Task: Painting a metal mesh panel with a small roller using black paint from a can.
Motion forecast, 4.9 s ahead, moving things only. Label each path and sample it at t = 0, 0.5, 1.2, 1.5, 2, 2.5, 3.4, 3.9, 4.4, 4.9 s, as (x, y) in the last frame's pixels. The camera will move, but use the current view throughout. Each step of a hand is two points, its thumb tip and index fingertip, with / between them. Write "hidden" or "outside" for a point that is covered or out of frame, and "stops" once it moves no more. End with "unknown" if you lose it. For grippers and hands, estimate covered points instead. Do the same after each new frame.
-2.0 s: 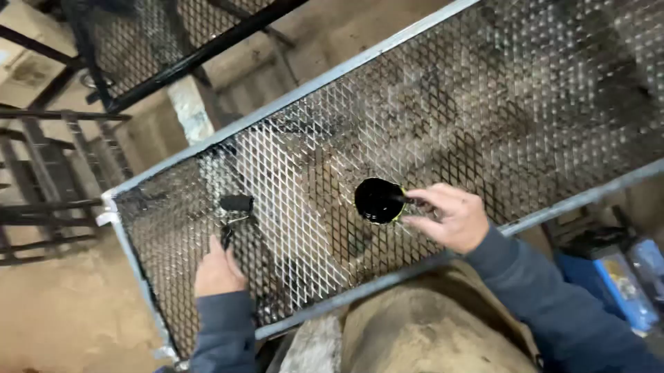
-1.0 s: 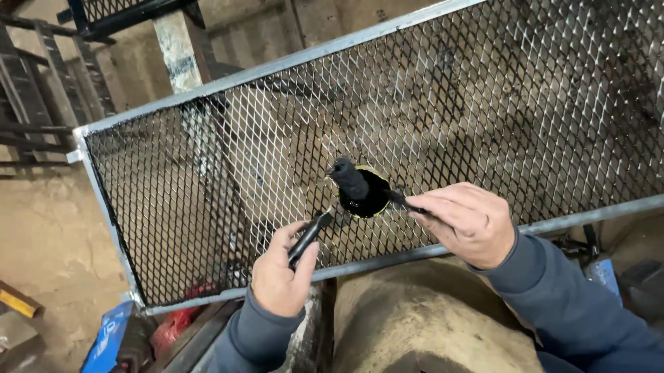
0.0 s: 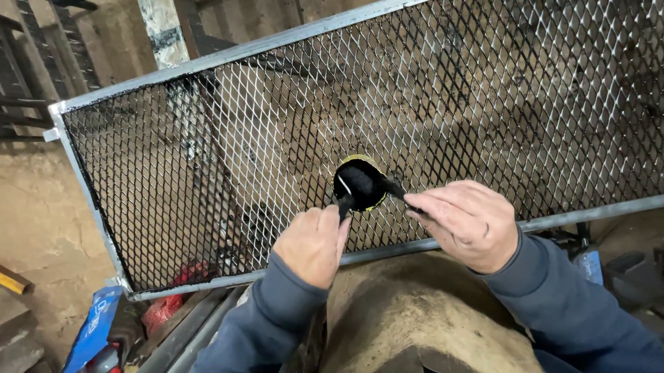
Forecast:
black-handled paintbrush: (399, 193) (397, 193) (396, 194) (395, 194) (396, 195) (395, 198) (389, 199) (392, 197) (386, 199) (386, 192)
left hand: (348, 224)/(336, 213) (353, 212)/(340, 211) (356, 211)/(341, 213) (356, 211)/(341, 213) (356, 210)/(341, 212) (356, 209)/(342, 211) stops
right hand: (414, 212)/(411, 195) (412, 211)/(410, 196) (412, 212)/(408, 197) (410, 212)/(406, 198) (411, 213)/(407, 197) (414, 217)/(409, 201) (410, 219)/(406, 203) (413, 218)/(406, 202) (402, 216)/(398, 200) (404, 211)/(398, 197)

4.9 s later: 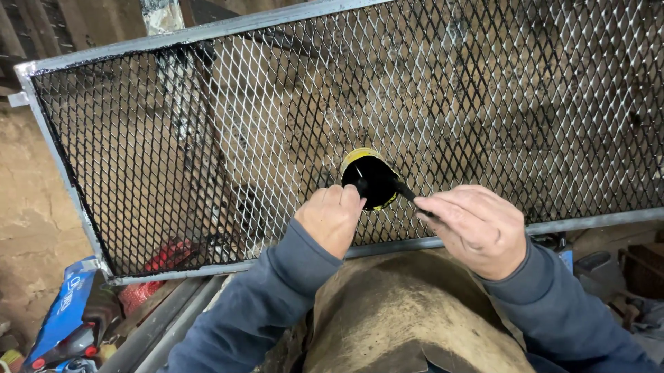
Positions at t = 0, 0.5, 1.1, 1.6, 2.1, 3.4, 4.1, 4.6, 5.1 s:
small paint roller: (361, 181) (363, 177) (361, 180) (362, 177) (371, 191) (299, 246) (293, 175) (269, 69) (268, 56)
black-handled paintbrush: (407, 192) (402, 194) (404, 196) (408, 198) (478, 257) (553, 295) (618, 255) stops
left hand: (363, 203)/(351, 202) (364, 200)/(352, 198) (362, 204)/(351, 202) (363, 199)/(352, 197) (365, 219)/(356, 202) (310, 273)/(294, 262) (309, 212)/(288, 192) (285, 110)/(264, 89) (283, 99)/(261, 74)
right hand: (422, 212)/(421, 198) (422, 213)/(421, 196) (424, 218)/(424, 203) (425, 218)/(423, 203) (461, 230)/(466, 215) (470, 224)/(475, 209) (517, 233)/(541, 212) (521, 248)/(534, 240) (512, 253)/(522, 249)

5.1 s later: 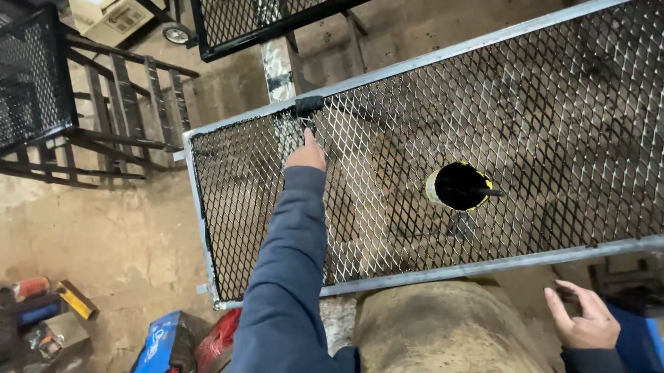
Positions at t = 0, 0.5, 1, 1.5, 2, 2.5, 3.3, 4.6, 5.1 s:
small paint roller: (308, 117) (311, 166) (325, 232) (331, 232) (345, 251) (355, 266) (363, 229) (334, 270) (349, 266)
left hand: (317, 145)/(304, 129) (322, 192)/(306, 176) (335, 267)/(318, 243) (339, 271)/(325, 245) (354, 292)/(338, 265) (357, 308)/(347, 280) (372, 268)/(359, 243) (299, 296)/(317, 275) (306, 288)/(331, 269)
right hand: (550, 291)/(562, 287) (545, 321)/(558, 312) (541, 330)/(553, 324) (545, 314)/(559, 308) (544, 309)/(556, 305) (540, 308)/(553, 303) (529, 311)/(543, 305) stops

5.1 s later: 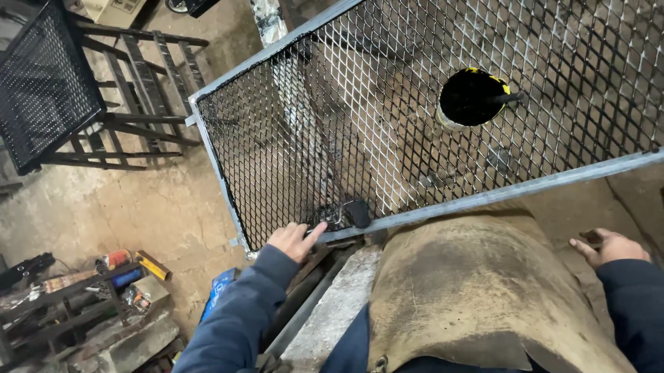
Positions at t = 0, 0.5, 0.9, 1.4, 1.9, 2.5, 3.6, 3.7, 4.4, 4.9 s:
small paint roller: (341, 217) (339, 219) (371, 210) (388, 206) (378, 197) (352, 218) (327, 189) (316, 153) (310, 175) (291, 104)
left hand: (301, 242)/(321, 222) (303, 243)/(323, 222) (334, 237)/(352, 216) (345, 226)/(366, 207) (337, 221)/(358, 200) (337, 252)/(342, 225) (340, 220)/(324, 202) (326, 184)/(314, 169) (317, 208)/(305, 189) (303, 132)/(287, 118)
right hand: (572, 244)/(592, 238) (575, 245)/(593, 238) (570, 244)/(591, 237) (570, 245)/(589, 238) (570, 242)/(584, 234) (569, 235)/(582, 227) (585, 227)/(599, 218) (583, 228)/(595, 218) (584, 221)/(600, 214) (580, 223)/(598, 214)

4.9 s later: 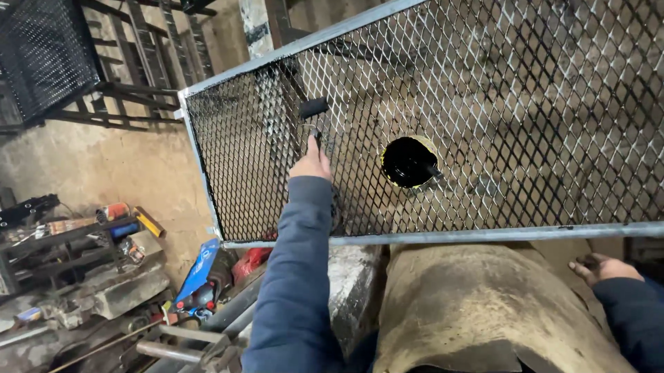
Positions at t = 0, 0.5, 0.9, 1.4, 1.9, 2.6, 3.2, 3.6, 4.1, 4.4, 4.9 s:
small paint roller: (315, 121) (317, 124) (318, 138) (301, 67) (313, 81) (335, 106) (332, 59) (349, 138) (347, 144) (327, 59) (285, 78)
left hand: (324, 151)/(309, 135) (325, 155)/(310, 136) (325, 171)/(313, 151) (310, 101)/(294, 83) (322, 114)/(308, 96) (340, 136)/(329, 117) (344, 95)/(329, 78) (359, 172)/(343, 149) (360, 172)/(343, 151) (336, 95)/(319, 78) (253, 95)/(256, 97)
right hand: (569, 266)/(586, 259) (571, 272)/(589, 268) (572, 281)/(589, 278) (576, 270)/(597, 266) (573, 275)/(582, 272) (573, 278)/(585, 278) (569, 277)/(582, 274) (571, 276)/(584, 274) (575, 277)/(586, 273) (579, 273)/(596, 271) (573, 277)/(587, 275)

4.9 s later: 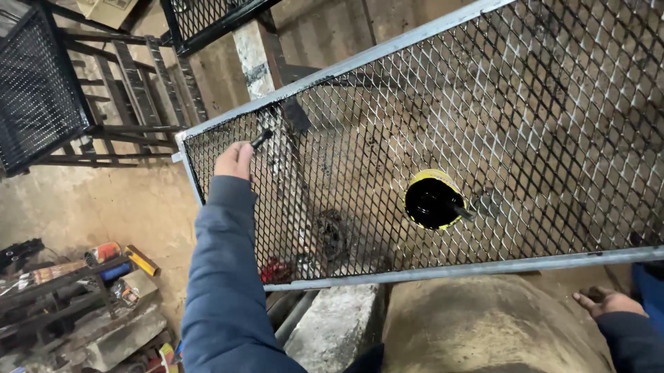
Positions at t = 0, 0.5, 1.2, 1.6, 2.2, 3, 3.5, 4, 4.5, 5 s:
small paint roller: (279, 126) (289, 110) (326, 90) (326, 83) (337, 92) (355, 172) (354, 136) (362, 158) (362, 207) (359, 212)
black-handled paintbrush: (460, 211) (460, 211) (460, 211) (460, 211) (460, 211) (455, 209) (461, 209) (562, 241) (587, 245) (582, 229)
yellow can of black paint: (434, 200) (434, 200) (434, 200) (434, 200) (434, 200) (428, 199) (428, 200) (516, 224) (534, 227) (535, 211)
left hand: (248, 146)/(251, 147) (255, 113)/(259, 124) (292, 87)/(289, 88) (295, 82)/(288, 82) (323, 117)/(320, 104) (359, 206)/(343, 183) (362, 174)/(346, 157) (371, 191)/(354, 172) (369, 239)/(352, 220) (368, 249)/(351, 230)
right hand: (574, 296)/(587, 291) (574, 304)/(585, 302) (575, 295)/(585, 292) (578, 298)/(588, 295) (570, 296)/(580, 293) (432, 226)/(436, 168) (436, 220)/(431, 178) (488, 244)/(515, 190) (504, 244)/(528, 199) (507, 229)/(522, 189)

